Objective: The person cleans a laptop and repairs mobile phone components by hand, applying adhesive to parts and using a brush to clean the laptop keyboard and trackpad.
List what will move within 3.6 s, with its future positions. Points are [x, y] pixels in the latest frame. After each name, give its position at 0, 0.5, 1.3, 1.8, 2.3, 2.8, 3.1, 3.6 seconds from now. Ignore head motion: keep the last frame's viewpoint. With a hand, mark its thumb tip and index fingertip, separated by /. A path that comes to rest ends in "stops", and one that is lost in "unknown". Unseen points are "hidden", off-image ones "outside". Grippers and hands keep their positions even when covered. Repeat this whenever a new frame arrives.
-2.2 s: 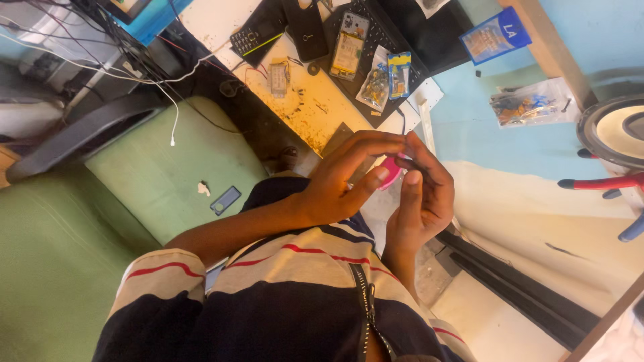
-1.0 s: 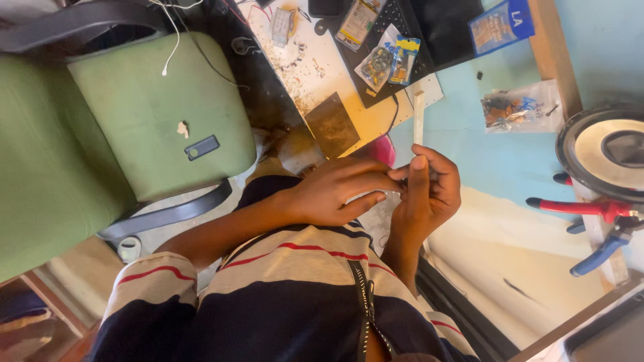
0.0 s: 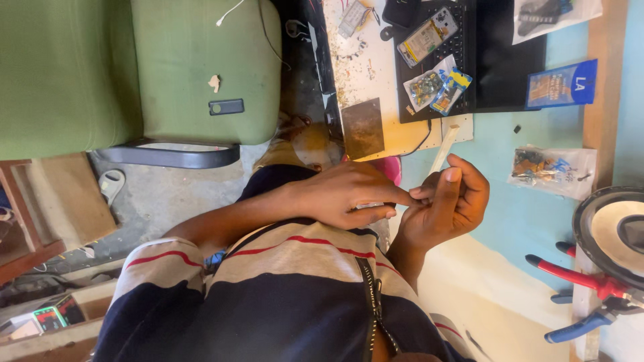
left hand: [387, 217]/[410, 206] [384, 212]/[403, 200] [373, 125]/[391, 109] [388, 77]/[414, 32] [427, 155]/[458, 149] [307, 356]/outside outside outside
right hand: [456, 171]/[455, 163] [453, 160]/[450, 151] [428, 84]/[428, 73] [435, 47]/[448, 32] [458, 151]/[474, 140] outside outside outside

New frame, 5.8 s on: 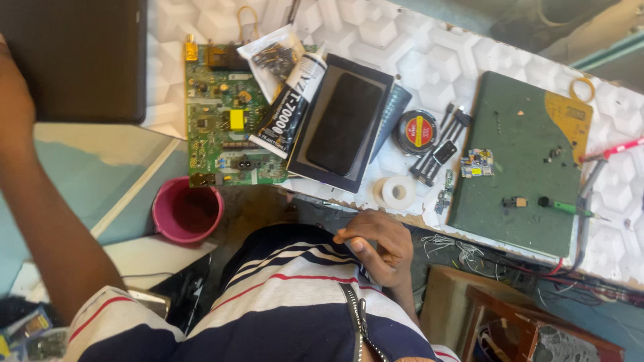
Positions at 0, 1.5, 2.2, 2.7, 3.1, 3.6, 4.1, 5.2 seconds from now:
black ThinkPad laptop: [75, 58] hidden [514, 214] [540, 219] outside outside outside outside
left hand: [15, 52]/[21, 50] [275, 184]/[291, 158] [498, 264]/[497, 241] [530, 261]/[529, 242] [620, 286]/[624, 271] [634, 304]/[627, 283] [640, 303]/[613, 314] outside
right hand: [350, 242]/[344, 236] [580, 226]/[595, 211] outside unknown

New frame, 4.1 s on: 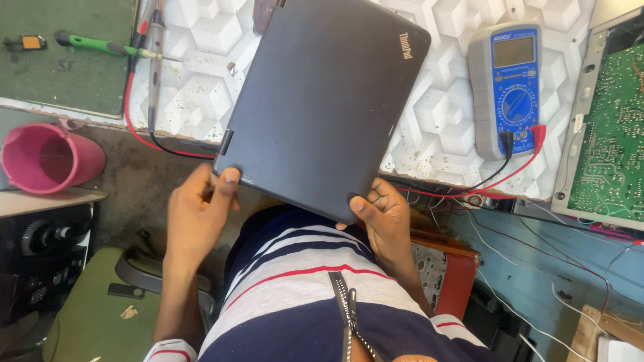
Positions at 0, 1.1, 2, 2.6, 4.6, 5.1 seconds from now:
black ThinkPad laptop: [324, 106] [320, 92] [246, 88] [246, 92] [300, 83] [296, 86]
left hand: [231, 170]/[228, 190] [365, 235]/[357, 193] outside/[20, 9] [102, 104]/[50, 65] [172, 17]/[175, 30] unknown
right hand: [354, 197]/[348, 179] [351, 210]/[350, 188] [349, 212]/[349, 180] [341, 218]/[340, 181] [248, 204]/[238, 199] [249, 203]/[239, 203]

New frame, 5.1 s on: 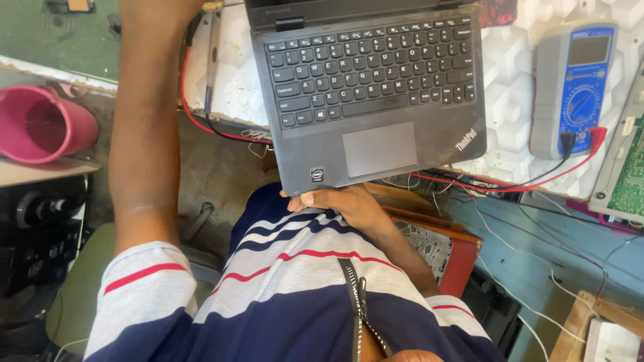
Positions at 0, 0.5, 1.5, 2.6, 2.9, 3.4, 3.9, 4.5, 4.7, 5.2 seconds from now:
black ThinkPad laptop: [370, 75] [368, 79] [373, 73] [363, 45] [361, 47] [360, 54] [381, 27] [380, 46] [379, 39] [377, 40]
pink toothbrush: hidden hidden hidden hidden hidden outside [369, 165] [501, 128] [448, 135] [429, 166]
right hand: [309, 195]/[295, 193] [308, 196]/[296, 188] [426, 142]/[434, 114] [427, 110]/[448, 78] [430, 107]/[447, 78] [434, 102]/[469, 71] [384, 177]/[396, 157] [496, 143]/[493, 158] [474, 149]/[474, 161] [467, 178]/[461, 186]

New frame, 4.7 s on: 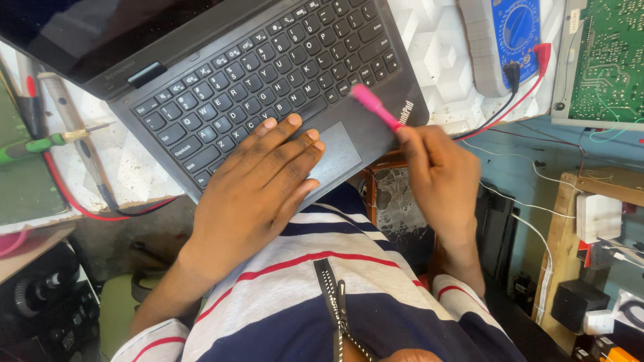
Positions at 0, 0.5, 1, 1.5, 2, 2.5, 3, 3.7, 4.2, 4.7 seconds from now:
black ThinkPad laptop: [257, 80] [255, 81] [264, 84] [281, 83] [275, 93] [271, 105] [284, 97] [318, 96] [294, 102] [270, 126]
pink toothbrush: [387, 118] [381, 152] [411, 143] [419, 139] [442, 152] [448, 138] [444, 130] [392, 141] [420, 107] [403, 99]
left hand: [315, 186]/[319, 148] [309, 178]/[316, 143] [311, 177]/[318, 143] [313, 174]/[321, 141] [311, 173]/[320, 144] [310, 174]/[321, 147] [310, 169]/[322, 142] [319, 160]/[326, 139] [316, 166]/[322, 140] [229, 188]/[221, 184]
right hand: [419, 128]/[423, 136] [421, 156]/[419, 162] [426, 156]/[426, 160] [426, 155]/[425, 158] [431, 171]/[431, 177] [437, 167]/[433, 172] [440, 160]/[436, 160] [438, 139]/[440, 141] [436, 117]/[440, 122] [423, 111]/[433, 114]

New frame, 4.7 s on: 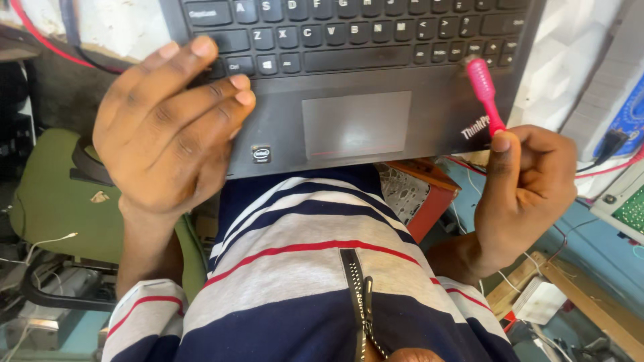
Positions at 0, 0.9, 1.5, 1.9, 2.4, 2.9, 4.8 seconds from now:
black ThinkPad laptop: [352, 50] [306, 81] [300, 75] [312, 86] [303, 89] [289, 61] [346, 6]
pink toothbrush: [491, 109] [397, 185] [391, 186] [285, 191] [416, 141] [270, 137] hidden
left hand: [249, 103]/[244, 93] [217, 162]/[230, 118] [223, 162]/[230, 120] [201, 164]/[204, 93] [219, 151]/[153, 69] [214, 164]/[51, 57] [229, 161]/[259, 132]
right hand: [505, 135]/[512, 144] [377, 213]/[383, 223] [387, 209]/[391, 221] [343, 206]/[354, 216] [383, 176]/[391, 191] [297, 161]/[321, 172] unknown

